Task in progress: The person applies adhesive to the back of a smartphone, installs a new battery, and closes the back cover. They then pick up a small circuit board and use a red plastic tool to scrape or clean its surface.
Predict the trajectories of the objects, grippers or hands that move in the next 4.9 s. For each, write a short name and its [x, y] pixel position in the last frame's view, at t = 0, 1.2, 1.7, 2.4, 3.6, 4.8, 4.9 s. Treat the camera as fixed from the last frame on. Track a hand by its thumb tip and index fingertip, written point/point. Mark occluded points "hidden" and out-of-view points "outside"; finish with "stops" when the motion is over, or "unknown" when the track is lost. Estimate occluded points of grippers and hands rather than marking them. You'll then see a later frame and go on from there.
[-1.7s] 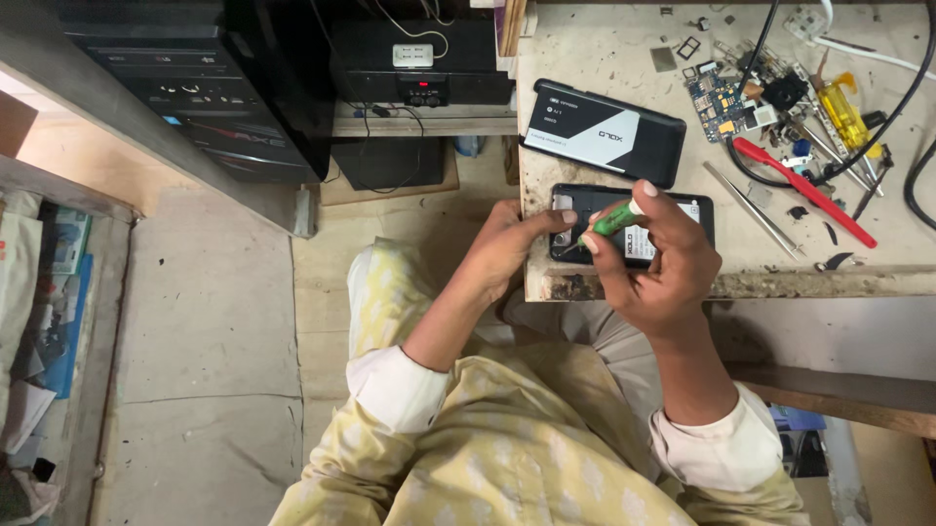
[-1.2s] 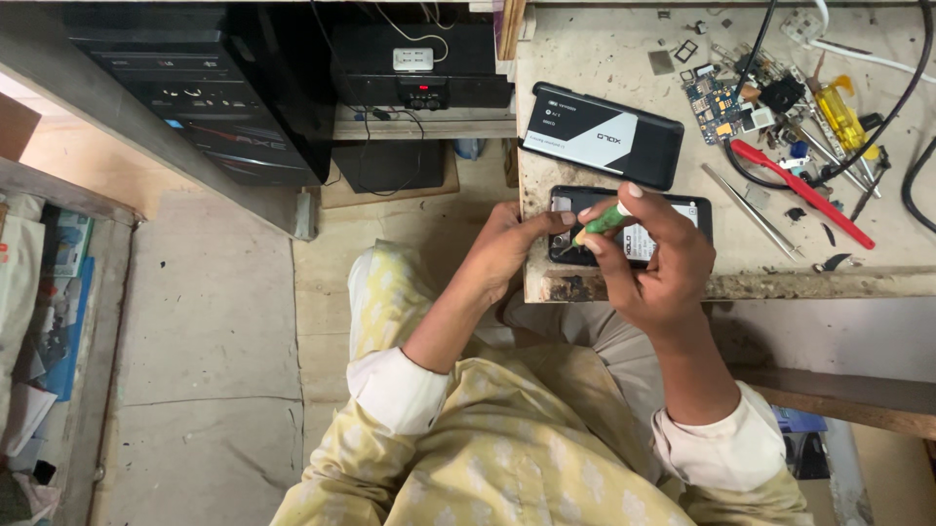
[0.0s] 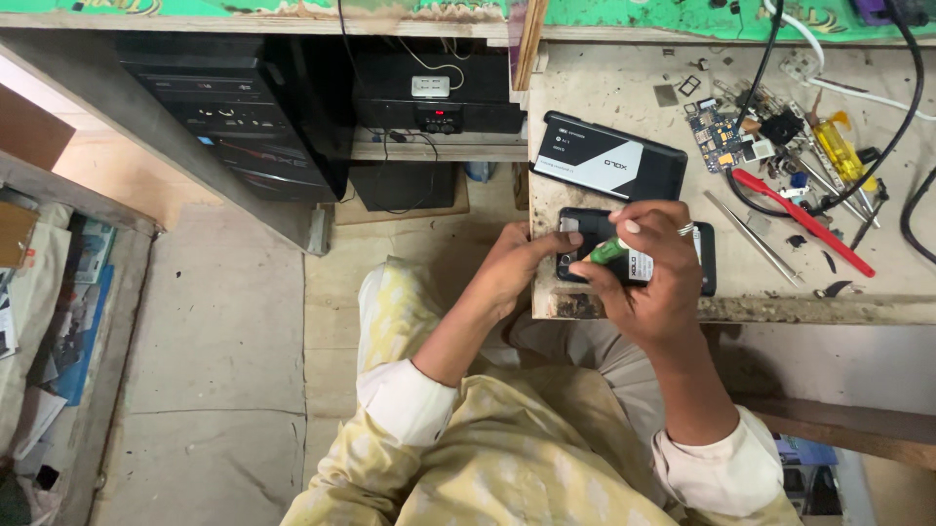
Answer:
green screwdriver: [598, 256] [594, 262] [602, 258] [594, 255] [592, 257] [649, 250] [689, 245]
right hand: [574, 260]/[634, 215] [577, 277]/[617, 247] [575, 262]/[634, 226] [589, 264]/[614, 229] [575, 261]/[600, 224] [618, 256]/[701, 207] [651, 248]/[733, 196]

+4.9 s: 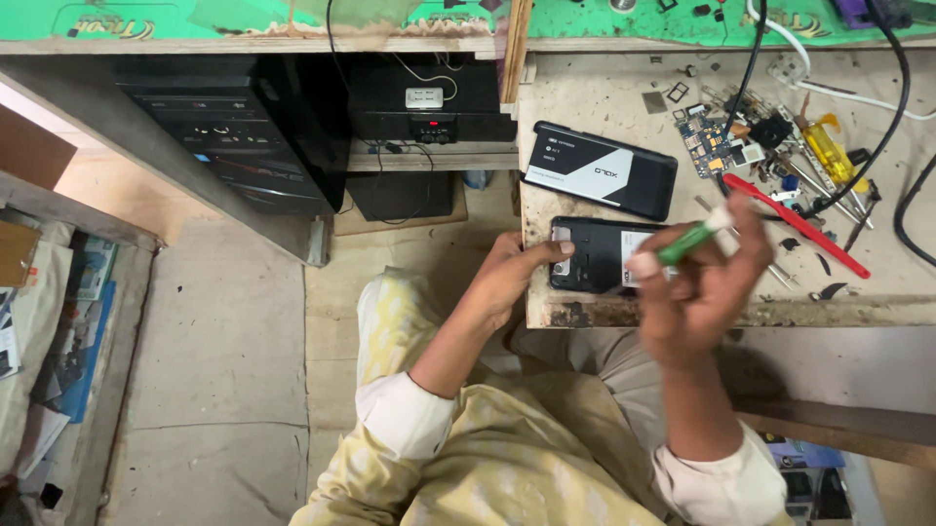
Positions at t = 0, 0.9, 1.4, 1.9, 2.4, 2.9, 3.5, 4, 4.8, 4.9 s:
green screwdriver: [674, 251] [737, 195] [738, 228] stops
black smartphone: [626, 259] [630, 254] [630, 254] [631, 256] [626, 259] [627, 258] [635, 259] [630, 259] [595, 263] [591, 259]
XOLO phone battery: [586, 167] [586, 167] [586, 167] [581, 161] [554, 172] [547, 180] [747, 139] [779, 234] [767, 238] [773, 242]
left hand: [565, 249]/[575, 246] [566, 246]/[573, 241] [566, 246]/[573, 243] [570, 249]/[575, 246] [570, 251]/[575, 247] [570, 251]/[577, 245] [572, 251]/[580, 246] [574, 255]/[550, 228] [541, 263]/[522, 287] [539, 258]/[514, 275]
right hand: [642, 254]/[720, 201] [715, 205]/[731, 178] [607, 175]/[620, 140] [569, 169]/[619, 135] [535, 159]/[607, 107] [535, 164]/[599, 97] [794, 128]/[741, 85] [871, 239]/[779, 179] [855, 242]/[762, 183] [858, 243]/[760, 182]

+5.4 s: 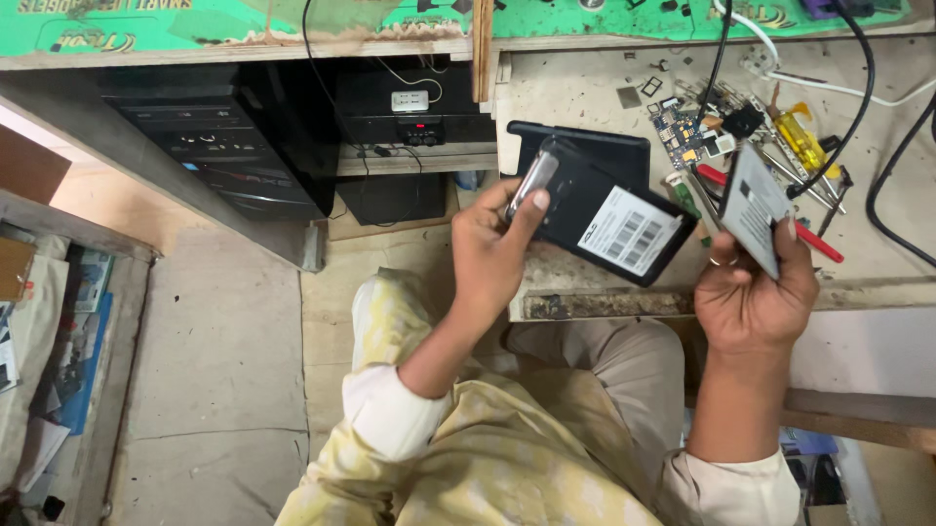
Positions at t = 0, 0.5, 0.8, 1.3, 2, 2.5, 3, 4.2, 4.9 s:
black smartphone: [601, 212] [571, 221] [576, 231] [575, 233] [573, 234] [571, 234] [565, 224] [554, 213] [553, 215]
XOLO phone battery: [756, 207] [740, 224] [731, 223] [683, 257] [578, 266] [577, 264] [568, 240] [561, 228] [559, 229]
black phone back cover: [592, 150] [592, 150] [592, 150] [592, 150] [592, 150] [592, 150] [592, 150] [599, 162] [629, 137]
left hand: [541, 194]/[547, 193] [532, 145]/[565, 150] [526, 142]/[605, 154] [510, 144]/[585, 142] [500, 144]/[577, 142] [499, 143]/[579, 138] [495, 141]/[573, 136] [469, 148]/[555, 124] [469, 147]/[552, 125]
right hand: [796, 222]/[756, 199] [797, 237]/[752, 215] [758, 243]/[723, 209] [670, 265]/[683, 232] [546, 346]/[567, 258] [538, 339]/[567, 256] [537, 299]/[554, 225] [625, 211]/[619, 161] [642, 202]/[689, 116]

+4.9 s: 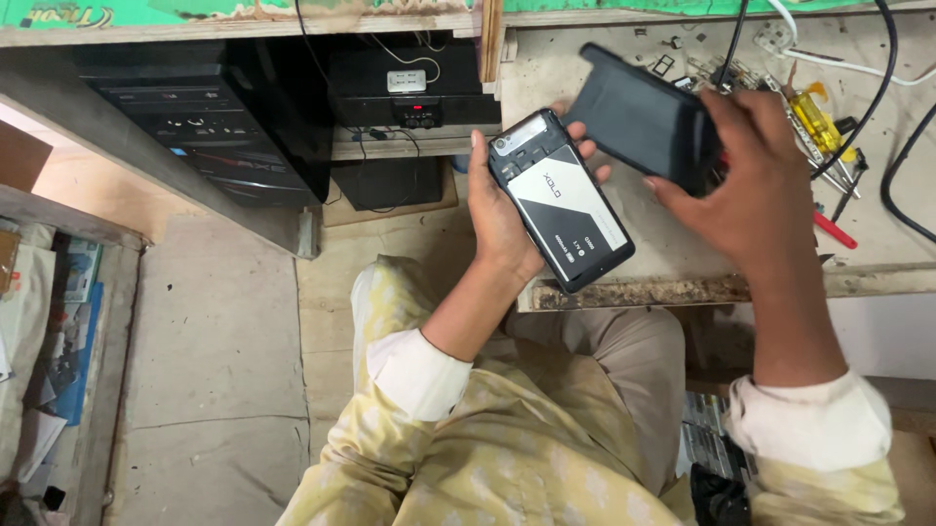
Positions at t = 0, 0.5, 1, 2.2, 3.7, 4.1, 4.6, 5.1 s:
black smartphone: [560, 202] [562, 202] [561, 204] [464, 227] [552, 216] [562, 214] [563, 219] [616, 246]
XOLO phone battery: [566, 216] [569, 215] [568, 217] [479, 235] hidden hidden hidden hidden
black phone back cover: [643, 120] [705, 134] [766, 130] [816, 135] [556, 218] [562, 217] [566, 222] [621, 255]
left hand: [471, 131]/[559, 106] [472, 135]/[556, 107] [470, 138]/[555, 108] [348, 195]/[422, 137] [443, 157]/[550, 111] [446, 158]/[557, 105] [515, 189]/[568, 104] [550, 246]/[577, 218]
right hand: [653, 187]/[704, 95] [757, 191]/[729, 171] [751, 204]/[796, 125] [816, 215]/[844, 143] [556, 287]/[601, 199] [555, 284]/[582, 205] [559, 292]/[583, 228] [584, 294]/[636, 274]

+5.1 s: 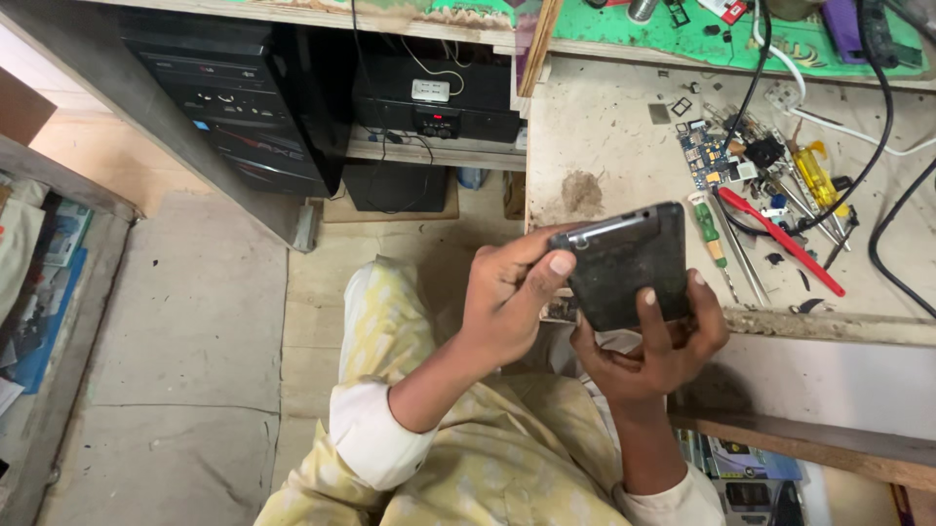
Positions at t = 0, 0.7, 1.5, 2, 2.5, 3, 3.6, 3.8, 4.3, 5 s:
black smartphone: [624, 264] [642, 303] [624, 268] [621, 269] [620, 250] [606, 224] [612, 228] [622, 254] [581, 231] [576, 241]
black phone back cover: [629, 273] [642, 313] [621, 274] [621, 275] [619, 257] [605, 229] [612, 229] [622, 256] [580, 232] hidden
left hand: [568, 255]/[592, 234] [603, 304]/[622, 276] [605, 311]/[602, 230] [589, 274]/[577, 252] [538, 244]/[539, 225] [506, 189]/[516, 189] [508, 180]/[532, 170] [570, 228]/[567, 194] [542, 222]/[567, 204] [515, 198]/[553, 201]
right hand: [583, 309]/[641, 292] [695, 316]/[700, 277] [650, 283]/[676, 259] [619, 284]/[653, 256] [659, 275]/[681, 258] [670, 262]/[692, 236] [673, 269]/[701, 265] [667, 277]/[701, 264] [610, 265]/[636, 248] [599, 283]/[624, 271]

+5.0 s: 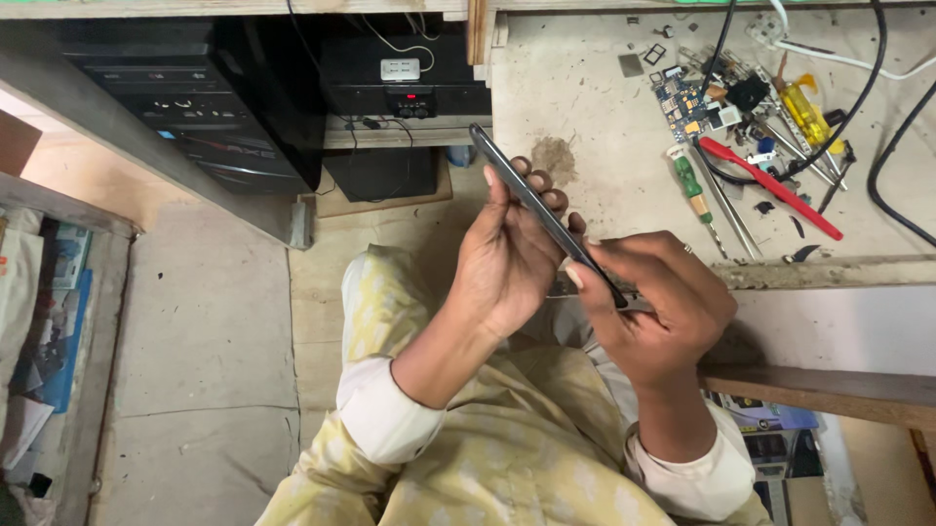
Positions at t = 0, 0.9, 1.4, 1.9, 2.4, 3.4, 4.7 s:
black smartphone: [548, 216] [570, 203] [600, 208] [550, 246] [538, 260] [560, 278] [579, 189]
black phone back cover: hidden hidden hidden hidden [538, 260] [560, 278] hidden
left hand: [482, 176]/[522, 175] [508, 213]/[481, 160] [550, 254]/[549, 209] [505, 259]/[519, 291] [537, 292]/[517, 346] [500, 277]/[570, 321] [556, 244]/[537, 174]
right hand: [574, 259]/[599, 244] [600, 264]/[679, 207] [658, 224]/[705, 160] [569, 254]/[608, 161] [631, 212]/[616, 178] [541, 232]/[580, 182] [605, 216]/[610, 161]

